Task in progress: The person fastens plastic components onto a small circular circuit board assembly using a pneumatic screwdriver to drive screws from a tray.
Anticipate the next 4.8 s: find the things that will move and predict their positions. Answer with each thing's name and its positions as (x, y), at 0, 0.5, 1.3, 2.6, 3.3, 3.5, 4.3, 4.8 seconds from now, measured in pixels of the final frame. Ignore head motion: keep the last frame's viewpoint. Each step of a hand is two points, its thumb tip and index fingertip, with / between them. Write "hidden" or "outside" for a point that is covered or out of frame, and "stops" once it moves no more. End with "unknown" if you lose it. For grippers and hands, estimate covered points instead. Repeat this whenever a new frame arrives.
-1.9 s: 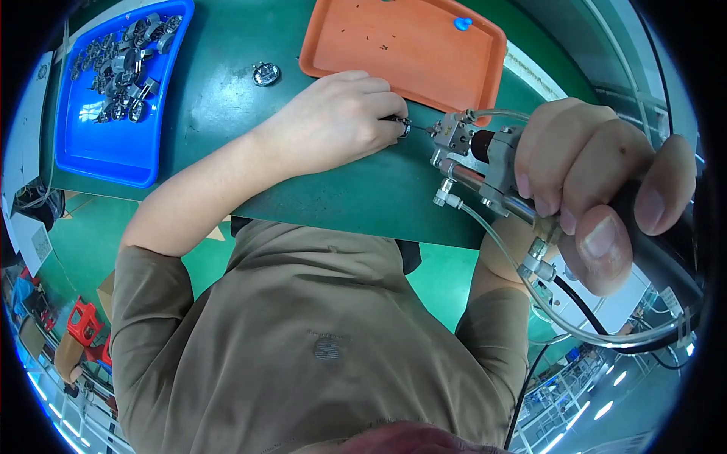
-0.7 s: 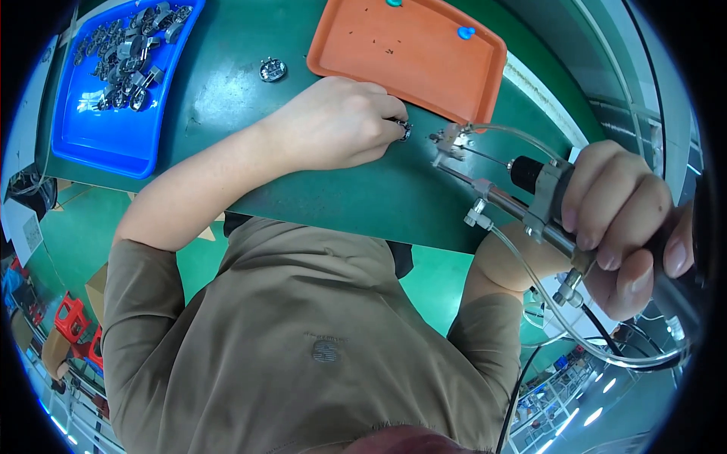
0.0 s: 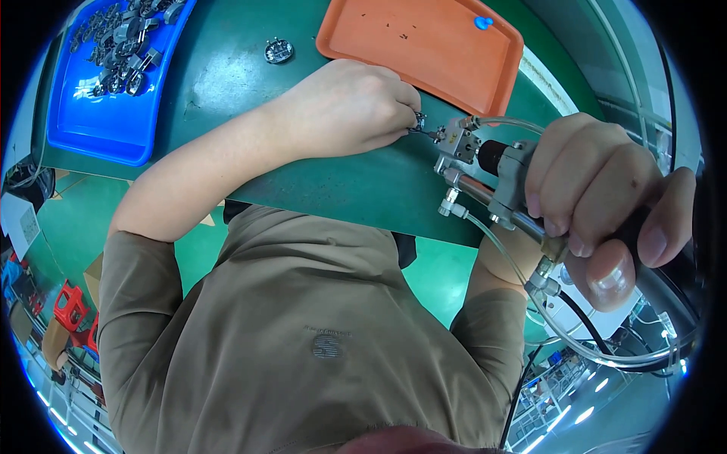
pneumatic screwdriver: (534, 176) (518, 163) (615, 248) (581, 193) (545, 164) (549, 165) (537, 160) (570, 200)
left hand: (394, 131)/(401, 122) (392, 126)/(398, 117) outside (396, 134)/(397, 124) stops
right hand: (591, 289)/(647, 260) (563, 275)/(640, 238) (613, 322)/(671, 307) (620, 279)/(675, 265) (589, 249)/(653, 225) (591, 265)/(662, 263) (584, 262)/(650, 260) (632, 265)/(677, 262)

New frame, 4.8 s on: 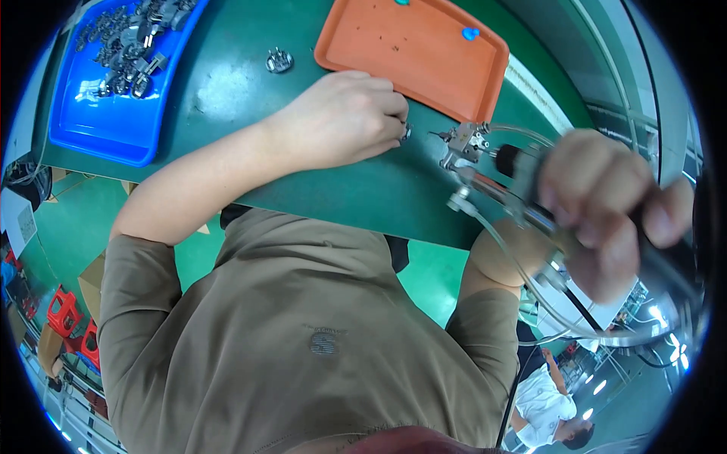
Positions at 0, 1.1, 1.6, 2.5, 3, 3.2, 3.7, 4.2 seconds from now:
pneumatic screwdriver: (545, 184) (502, 166) (502, 179) (576, 197) (562, 192) (552, 178) (525, 158) (526, 175)
round circuit board assembly: (279, 61) (279, 61) (279, 61) (278, 57) (401, 132) stops
left hand: (386, 142)/(393, 132) (385, 138)/(393, 127) (384, 140)/(386, 130) (273, 80)/(277, 64) (381, 144)/(389, 135) (383, 140)/(391, 130) (387, 135)/(394, 125) (384, 139)/(391, 131)
right hand: (611, 239)/(655, 229) (563, 254)/(611, 216) (503, 239)/(570, 230) (630, 283)/(676, 272) (615, 270)/(668, 243) (594, 245)/(647, 211) (570, 233)/(628, 199) (511, 206)/(580, 196)

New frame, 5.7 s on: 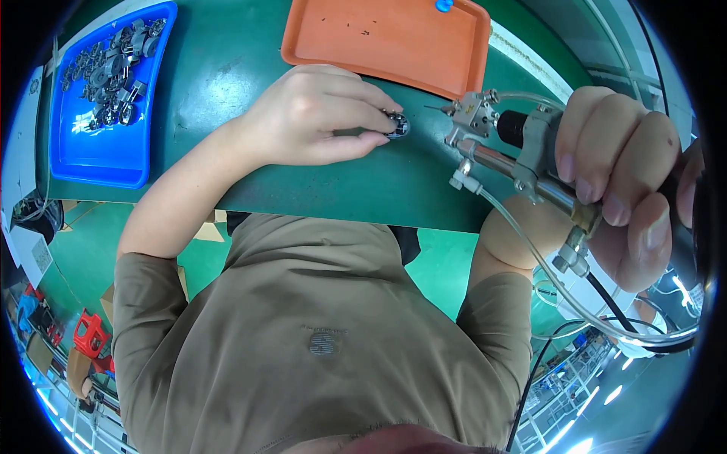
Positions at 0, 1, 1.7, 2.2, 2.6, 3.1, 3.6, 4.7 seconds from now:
pneumatic screwdriver: (557, 151) (500, 145) (469, 153) (454, 153) (441, 154) (464, 180) (594, 191) (608, 187)
round circuit board assembly: (396, 125) (382, 121) (382, 122) (383, 122) (384, 122) (386, 123) (392, 117) (362, 78)
left hand: (372, 132)/(379, 124) (359, 131)/(364, 122) (362, 132)/(366, 121) (360, 133)/(366, 121) (361, 132)/(366, 120) (369, 134)/(368, 125) (366, 129)/(370, 119) (348, 121)/(356, 84)
right hand: (663, 234)/(682, 196) (580, 312)/(639, 285) (572, 314)/(629, 260) (540, 332)/(601, 308) (521, 312)/(565, 273) (489, 224)/(569, 177) (648, 305)/(634, 263) (645, 232)/(688, 204)

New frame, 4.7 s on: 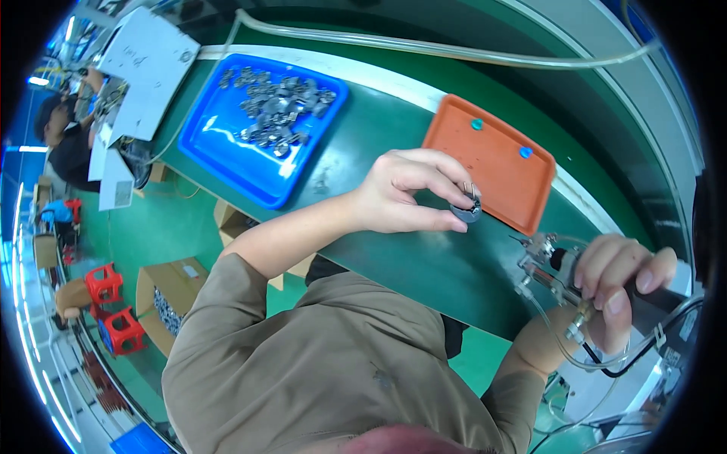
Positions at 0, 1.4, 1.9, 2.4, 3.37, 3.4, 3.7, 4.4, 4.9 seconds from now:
pneumatic screwdriver: (585, 276) (582, 263) (539, 248) (523, 235) (563, 267) (562, 267) (553, 258) (508, 246) (505, 263)
round circuit board assembly: hidden (469, 142) (466, 227) (466, 229) (467, 230) (468, 230) (470, 231) (473, 232) (466, 234)
left hand: (451, 229)/(463, 209) (460, 152)/(458, 145) (451, 236)/(456, 228) (451, 235)/(456, 230) (452, 235)/(459, 229) (452, 235)/(459, 228) (456, 236)/(463, 229) (459, 238)/(463, 230) (453, 240)/(455, 232)
right hand: (608, 297)/(646, 277) (615, 315)/(647, 277) (575, 303)/(606, 268) (564, 288)/(586, 253) (606, 305)/(631, 280) (609, 307)/(635, 282) (604, 301)/(629, 265) (536, 293)/(567, 255) (488, 278)/(533, 260)

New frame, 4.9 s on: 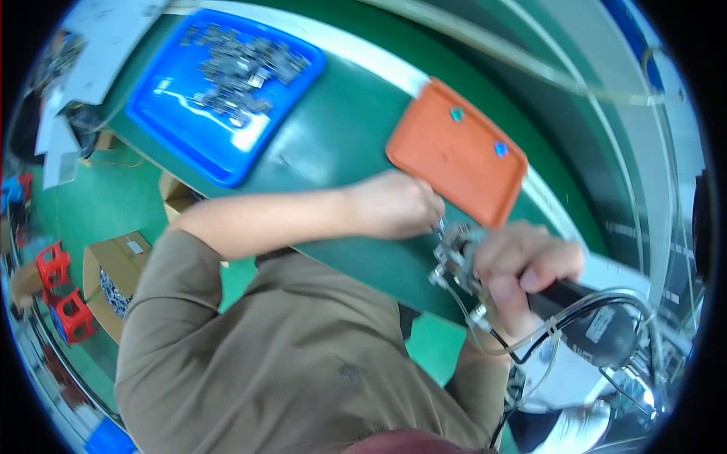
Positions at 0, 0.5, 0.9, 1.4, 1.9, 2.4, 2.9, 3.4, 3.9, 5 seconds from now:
pneumatic screwdriver: (505, 276) (561, 296) (569, 289) (581, 309) (574, 271) (539, 256) (529, 245) (522, 240) (551, 278) (512, 254)
round circuit board assembly: hidden outside outside outside (446, 199) (448, 222) stops
left hand: (424, 228)/(427, 221) (258, 70)/(259, 62) (244, 29)/(249, 22) outside (411, 203)/(424, 196) (425, 227)/(436, 220) (425, 226)/(435, 218) (427, 222)/(435, 215) (426, 227)/(436, 220) (427, 228)/(438, 222)
right hand: (486, 288)/(534, 276) (583, 334)/(613, 319) (573, 326)/(608, 312) (560, 304)/(599, 303) (598, 317)/(630, 297) (561, 311)/(596, 282) (549, 298)/(586, 269) (534, 266)/(569, 248) (579, 331)/(613, 310) (526, 306)/(561, 279)

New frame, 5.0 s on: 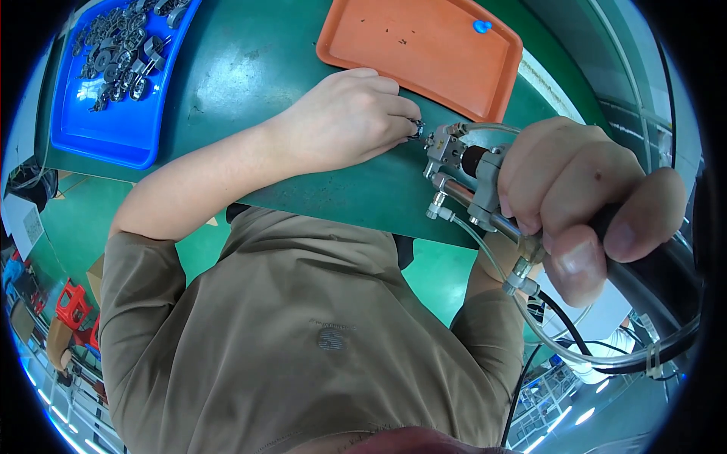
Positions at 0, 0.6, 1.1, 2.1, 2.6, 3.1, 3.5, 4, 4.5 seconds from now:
pneumatic screwdriver: (517, 185) (602, 267) (613, 261) (570, 210) (542, 179) (532, 167) (577, 216) (550, 198) (518, 191)
round circuit board assembly: (416, 128) (351, 63) hidden hidden hidden hidden hidden hidden hidden
left hand: (393, 141)/(405, 130) (325, 87)/(327, 80) unknown
right hand: (544, 274)/(606, 242) (628, 336)/(661, 313) (575, 353)/(653, 290) (632, 320)/(670, 292) (596, 257)/(644, 245) (577, 230)/(628, 233) (625, 309)/(669, 308) (613, 292)/(662, 277) (569, 279)/(629, 276)

